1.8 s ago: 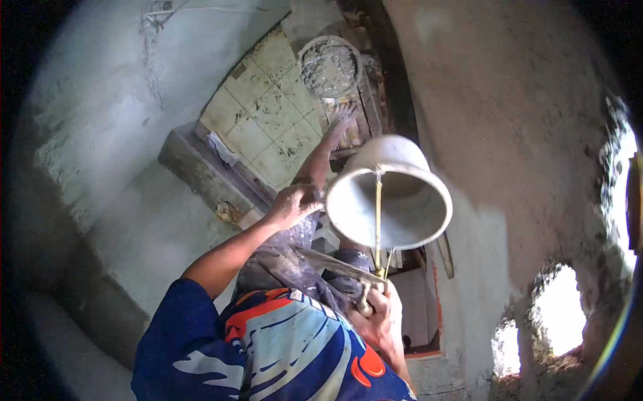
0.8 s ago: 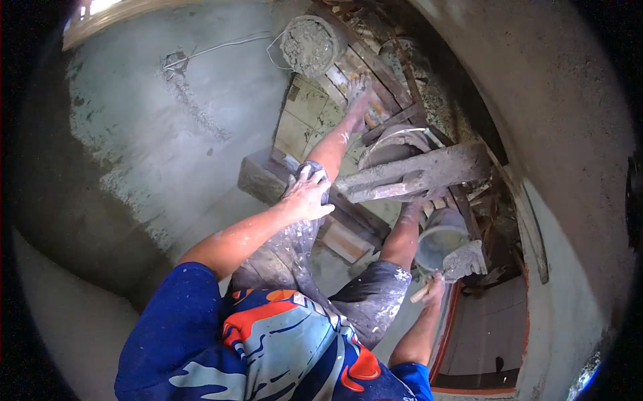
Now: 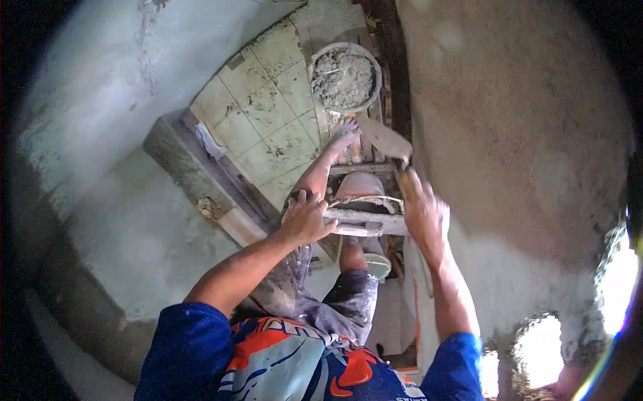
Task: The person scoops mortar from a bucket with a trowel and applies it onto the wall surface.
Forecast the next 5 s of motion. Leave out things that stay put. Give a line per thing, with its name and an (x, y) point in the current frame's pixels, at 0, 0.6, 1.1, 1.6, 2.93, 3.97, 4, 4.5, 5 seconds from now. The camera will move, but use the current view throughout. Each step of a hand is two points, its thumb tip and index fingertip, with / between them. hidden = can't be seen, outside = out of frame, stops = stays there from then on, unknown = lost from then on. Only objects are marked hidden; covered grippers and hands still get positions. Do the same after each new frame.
pointed steel trowel with wooden handle: (390, 144) (359, 87) (361, 86) (357, 74) (377, 75) (340, 83) (339, 85) (353, 87) (355, 85)
right hand: (412, 199)/(414, 172) (385, 114)/(382, 103) (376, 106)/(381, 100) (371, 94)/(375, 87) (377, 89)/(380, 84) (378, 112)/(370, 90) (372, 107)/(366, 89) (384, 112)/(383, 101) (367, 113)/(368, 110)

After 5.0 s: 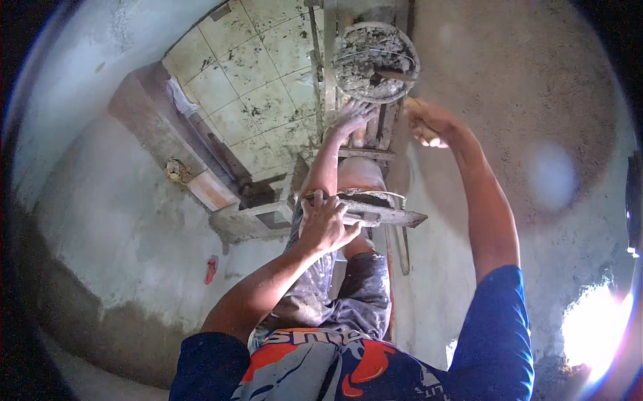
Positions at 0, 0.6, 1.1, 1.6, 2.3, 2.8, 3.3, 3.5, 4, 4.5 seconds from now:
pointed steel trowel with wooden handle: (398, 77) (377, 76) (394, 70) (393, 63) (371, 73) (379, 65) (389, 62) (367, 64) (399, 93) (381, 80)
right hand: (407, 115)/(404, 108) (371, 114)/(372, 111) (376, 79)/(374, 84) (376, 77)/(370, 79) (371, 106)/(369, 109) (375, 102)/(376, 105) (369, 98)/(367, 95) (347, 91)/(351, 92) (429, 112)/(429, 107) (409, 93)/(411, 90)

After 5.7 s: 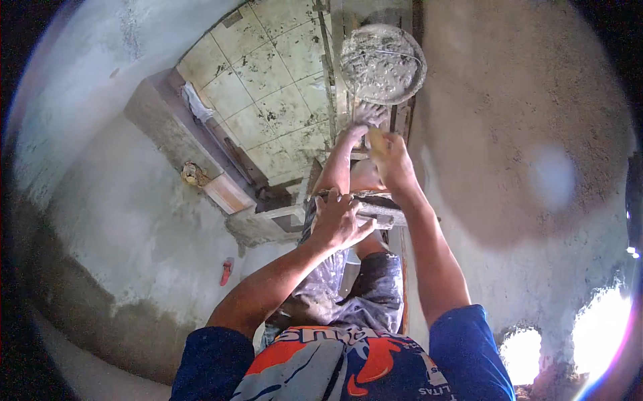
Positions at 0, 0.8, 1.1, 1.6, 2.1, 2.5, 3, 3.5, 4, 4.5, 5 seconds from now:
pointed steel trowel with wooden handle: (368, 118) (409, 91) (376, 64) (383, 73) (397, 65) (400, 74) (394, 81) (393, 91) (414, 111) (379, 92) (386, 98)
right hand: (371, 139)/(383, 126) (442, 119)/(436, 104) (377, 89)/(379, 84) (431, 115)/(422, 92) (409, 99)/(404, 85) (411, 119)/(413, 110) (406, 115)/(407, 110) (417, 131)/(417, 117) (433, 165)/(433, 149) (381, 109)/(375, 110) (384, 117)/(392, 119)

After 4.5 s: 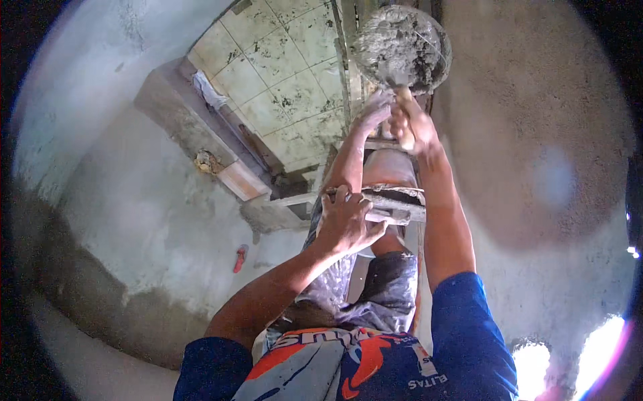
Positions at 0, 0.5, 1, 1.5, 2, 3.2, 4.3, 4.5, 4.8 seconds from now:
pointed steel trowel with wooden handle: (400, 77) (408, 85) (414, 88) (480, 231) hidden hidden (479, 380) (443, 343) (437, 248)
left hand: (383, 223)/(366, 208) (380, 223)/(366, 208) (382, 220)/(369, 203) (364, 235)/(361, 212) (288, 195)/(285, 183) (312, 193)/(311, 185) (322, 243)/(320, 227) (358, 260)/(353, 245) (361, 235)/(358, 203)
right hand: (402, 96)/(395, 98) (405, 105)/(414, 108) (417, 129)/(422, 128) (470, 266)/(473, 253) unknown

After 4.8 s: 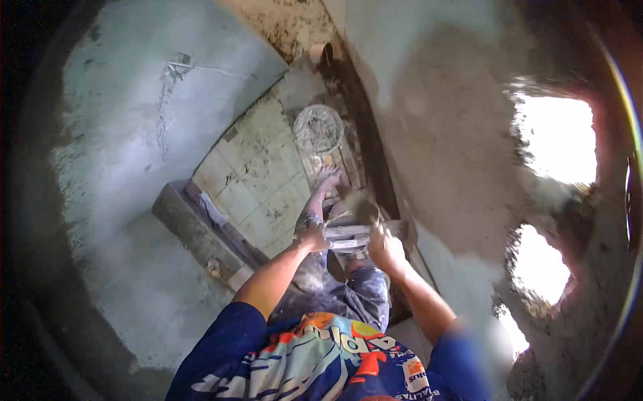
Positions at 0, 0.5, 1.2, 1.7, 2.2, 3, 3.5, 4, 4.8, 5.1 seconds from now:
pointed steel trowel with wooden handle: (364, 211) (335, 134) (335, 146) (324, 146) (333, 147) (263, 363) (420, 290) (378, 215) (330, 138) (348, 135)
left hand: (328, 243)/(321, 225) (329, 240)/(319, 224) (327, 237)/(315, 225) (330, 236)/(318, 224) (327, 234)/(317, 223) (293, 235)/(288, 229) (297, 230)/(298, 225) (335, 241)/(331, 222) (335, 232)/(324, 221) (335, 235)/(325, 224)
right hand: (372, 241)/(376, 226) (336, 158)/(341, 154) (336, 169)/(343, 167) (318, 167)/(325, 165) (331, 176)/(335, 170) (386, 370)/(387, 345) (407, 319)/(408, 316) (394, 242)/(396, 237) (343, 154)/(345, 146) (348, 159)/(351, 158)

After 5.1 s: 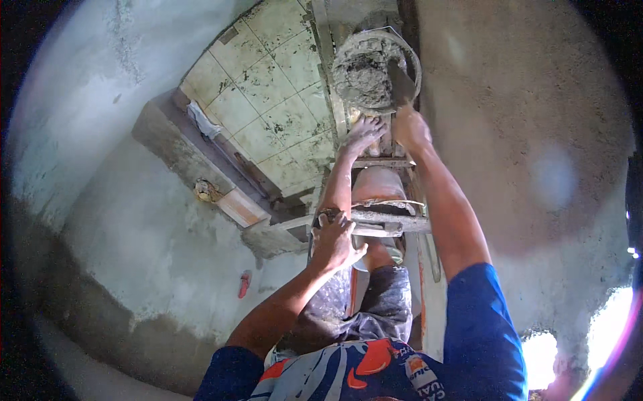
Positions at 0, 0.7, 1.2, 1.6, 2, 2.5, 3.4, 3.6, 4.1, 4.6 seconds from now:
pointed steel trowel with wooden handle: (401, 85) (349, 94) (407, 136) (380, 285) hidden (434, 343) (369, 28) (352, 21) (378, 103) (493, 333)
mortar-filled bucket with wire handle: (377, 71) (377, 71) (377, 71) (377, 71) (377, 71) (377, 71) (365, 77) (360, 78) (388, 112) (463, 348)
left hand: (359, 247)/(346, 223) (350, 243)/(339, 222) (353, 232)/(344, 218) (338, 241)/(333, 218) (298, 246)/(292, 232) (304, 246)/(299, 233) (353, 288)/(348, 274) (358, 288)/(350, 274) (357, 276)/(352, 263) (393, 287)/(397, 278)
right hand: (393, 122)/(397, 120) (346, 120)/(349, 119) (411, 171)/(416, 164) (412, 302)/(416, 291) outside (420, 357)/(425, 347) (383, 68)/(389, 58) (368, 58)/(371, 49) (381, 145)/(385, 140) (448, 354)/(454, 336)

